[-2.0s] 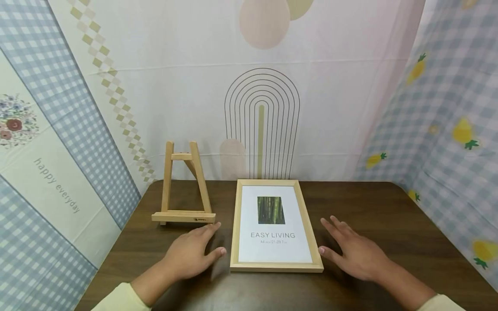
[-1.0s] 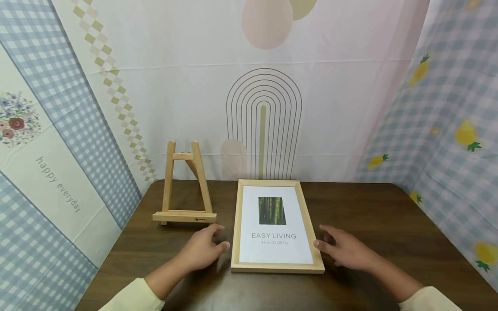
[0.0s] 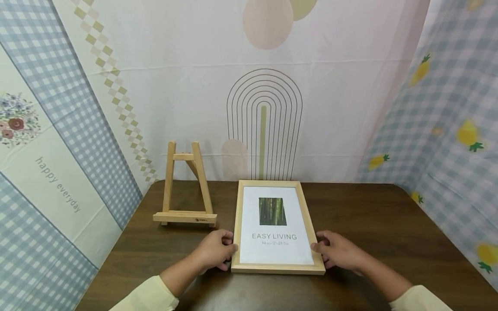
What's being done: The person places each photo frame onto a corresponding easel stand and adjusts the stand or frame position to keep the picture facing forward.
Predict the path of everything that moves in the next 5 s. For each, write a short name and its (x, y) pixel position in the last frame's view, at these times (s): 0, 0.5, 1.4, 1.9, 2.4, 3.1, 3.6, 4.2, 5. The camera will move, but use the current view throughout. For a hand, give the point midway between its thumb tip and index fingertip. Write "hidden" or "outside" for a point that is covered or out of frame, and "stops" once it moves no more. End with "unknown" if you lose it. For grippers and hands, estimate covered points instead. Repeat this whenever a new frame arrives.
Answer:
light wooden photo frame with forest picture: (274, 223) (274, 222) (273, 220) (274, 221) (274, 221) (274, 219) (274, 216) (273, 213) (273, 208)
left hand: (238, 242) (240, 241) (237, 235) (237, 236) (237, 235) (237, 234) (237, 232) (236, 230) (236, 227)
right hand: (315, 240) (312, 244) (315, 240) (318, 238) (317, 237) (318, 235) (316, 233) (317, 230) (316, 226)

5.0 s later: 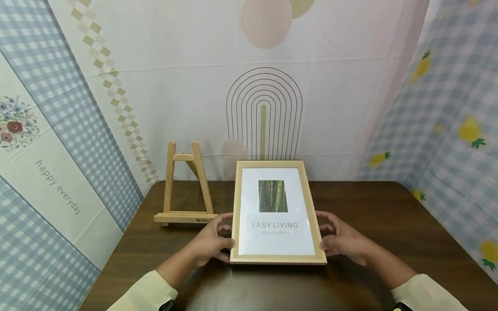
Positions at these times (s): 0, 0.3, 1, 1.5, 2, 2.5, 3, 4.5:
light wooden photo frame with forest picture: (274, 208) (274, 206) (273, 202) (272, 201) (271, 199) (270, 197) (270, 195) (269, 192)
left hand: (237, 228) (237, 226) (235, 223) (235, 223) (233, 221) (233, 219) (233, 218) (231, 215)
right hand: (317, 226) (317, 225) (317, 222) (315, 221) (314, 221) (314, 219) (314, 218) (313, 215)

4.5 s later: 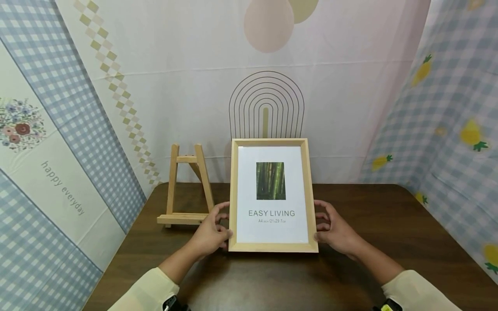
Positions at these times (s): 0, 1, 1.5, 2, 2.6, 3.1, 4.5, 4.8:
light wooden photo frame with forest picture: (271, 194) (271, 191) (271, 191) (271, 190) (271, 189) (270, 188) (269, 182) (268, 181)
left hand: (233, 216) (233, 215) (233, 215) (233, 214) (232, 214) (232, 212) (229, 207) (228, 206)

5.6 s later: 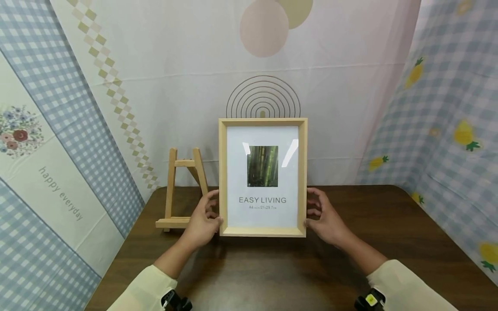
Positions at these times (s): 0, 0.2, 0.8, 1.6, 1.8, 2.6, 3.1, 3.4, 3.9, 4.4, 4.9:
light wooden photo frame with forest picture: (262, 178) (262, 177) (259, 175) (254, 171) (254, 172) (251, 171) (248, 169) (246, 170) (244, 168) (242, 167) (239, 168)
left hand: (223, 204) (222, 202) (219, 201) (214, 198) (214, 198) (211, 197) (209, 196) (207, 196) (204, 195) (203, 194) (200, 195)
right hand: (307, 205) (306, 205) (303, 202) (299, 199) (299, 199) (296, 197) (292, 196) (290, 196) (288, 195) (286, 194) (283, 194)

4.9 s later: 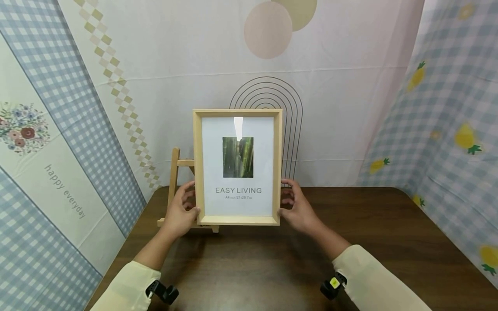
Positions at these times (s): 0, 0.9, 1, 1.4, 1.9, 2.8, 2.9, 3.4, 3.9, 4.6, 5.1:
light wooden photo frame with forest picture: (238, 168) (232, 169) (231, 169) (229, 169) (225, 168) (220, 168) (220, 168) (217, 167) (218, 167) (217, 166) (213, 166)
left hand: (199, 194) (192, 194) (192, 194) (189, 194) (186, 193) (180, 193) (179, 193) (178, 193) (178, 193) (177, 194) (173, 193)
right hand: (282, 195) (276, 197) (275, 196) (273, 196) (270, 196) (264, 196) (264, 196) (262, 194) stops

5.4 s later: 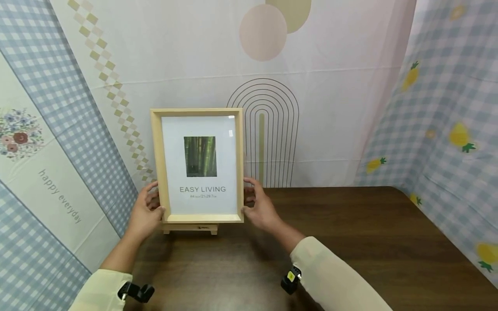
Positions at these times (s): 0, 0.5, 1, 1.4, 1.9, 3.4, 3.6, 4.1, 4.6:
left hand: (162, 193) (158, 193) (155, 194) (154, 194) (153, 194) (155, 194) (155, 195) (163, 211) (162, 211)
right hand: (245, 194) (242, 194) (239, 193) (238, 193) (238, 193) (236, 192) (236, 193) (233, 212) (232, 214)

